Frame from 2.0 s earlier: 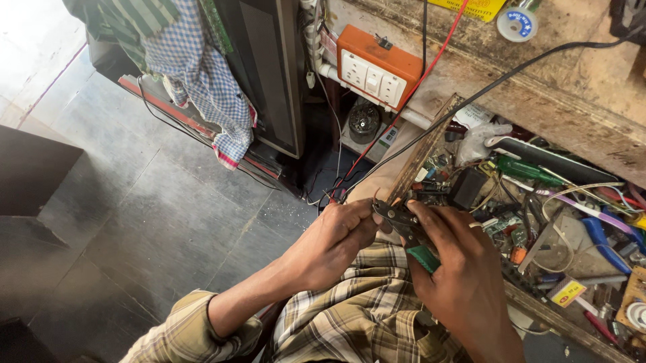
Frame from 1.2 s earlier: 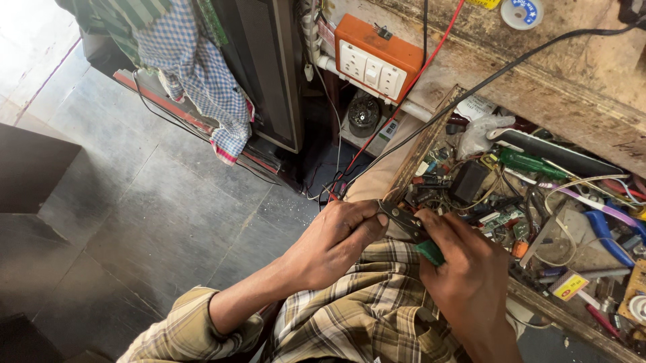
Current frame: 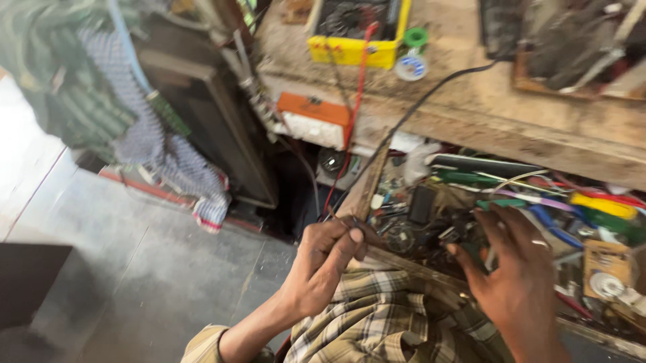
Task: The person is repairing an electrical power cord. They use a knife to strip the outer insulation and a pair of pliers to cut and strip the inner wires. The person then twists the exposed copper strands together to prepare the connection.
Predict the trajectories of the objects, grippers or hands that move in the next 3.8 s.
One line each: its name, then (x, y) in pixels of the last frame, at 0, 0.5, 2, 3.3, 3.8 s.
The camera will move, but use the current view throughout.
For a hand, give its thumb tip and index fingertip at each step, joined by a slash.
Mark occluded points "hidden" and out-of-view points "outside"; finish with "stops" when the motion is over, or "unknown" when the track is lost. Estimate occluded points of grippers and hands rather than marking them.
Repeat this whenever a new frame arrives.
black power cord: (348, 226) (455, 242) (453, 245) (457, 257) (458, 259)
left hand: (360, 229)/(373, 247) (453, 254)/(451, 267) (454, 253)/(455, 245) (453, 267)/(462, 254) (455, 266)/(456, 268)
right hand: (455, 245)/(474, 211) (477, 257)/(477, 239) (478, 262)/(483, 245) (475, 265)/(477, 253) (493, 264)/(482, 249)

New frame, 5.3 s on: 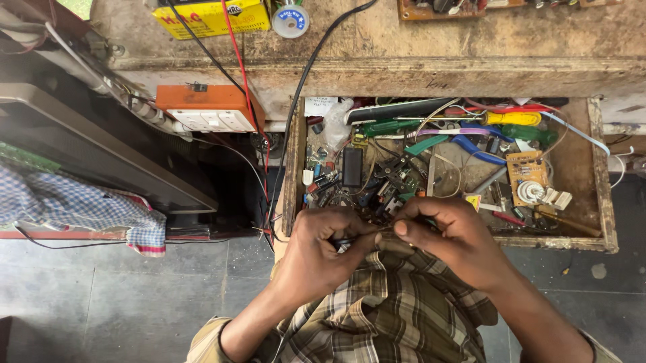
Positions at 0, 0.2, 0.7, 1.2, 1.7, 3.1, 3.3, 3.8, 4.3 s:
left hand: (375, 239)/(371, 235) (379, 240)/(378, 236) (374, 240)/(377, 249) (374, 239)/(379, 225) (375, 231)/(377, 222) (388, 239)/(389, 239) (390, 240)/(391, 241) (387, 234)/(392, 235) (382, 230)/(389, 235)
right hand: (398, 229)/(401, 230) (401, 233)/(403, 230) (402, 233)/(398, 223) (398, 228)/(399, 232) (399, 235)/(400, 212) (400, 226)/(393, 222) (401, 222)/(396, 221) (401, 211)/(395, 215) (411, 218)/(404, 196)

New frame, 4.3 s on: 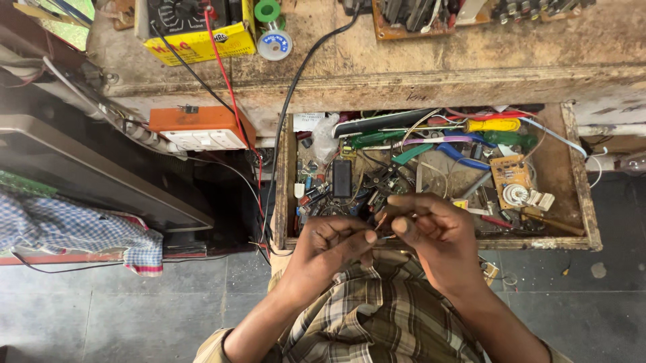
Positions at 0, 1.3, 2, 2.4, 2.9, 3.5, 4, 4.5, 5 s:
black power cord: (378, 230) (375, 243) (377, 244) (375, 241) (374, 237) (484, 276) (437, 272) (377, 267) (296, 261)
left hand: (370, 238)/(378, 243) (364, 246)/(373, 252) (363, 247)/(373, 251) (364, 246)/(370, 249) (373, 248)/(374, 247) outside (473, 231)/(453, 239) (374, 155)/(369, 168) (257, 194)/(256, 203)
right hand: (399, 225)/(391, 204) (393, 238)/(388, 215) (396, 235)/(387, 227) (391, 232)/(385, 220) (393, 235)/(387, 225) (615, 303)/(637, 292) (496, 246)/(501, 230) outside outside

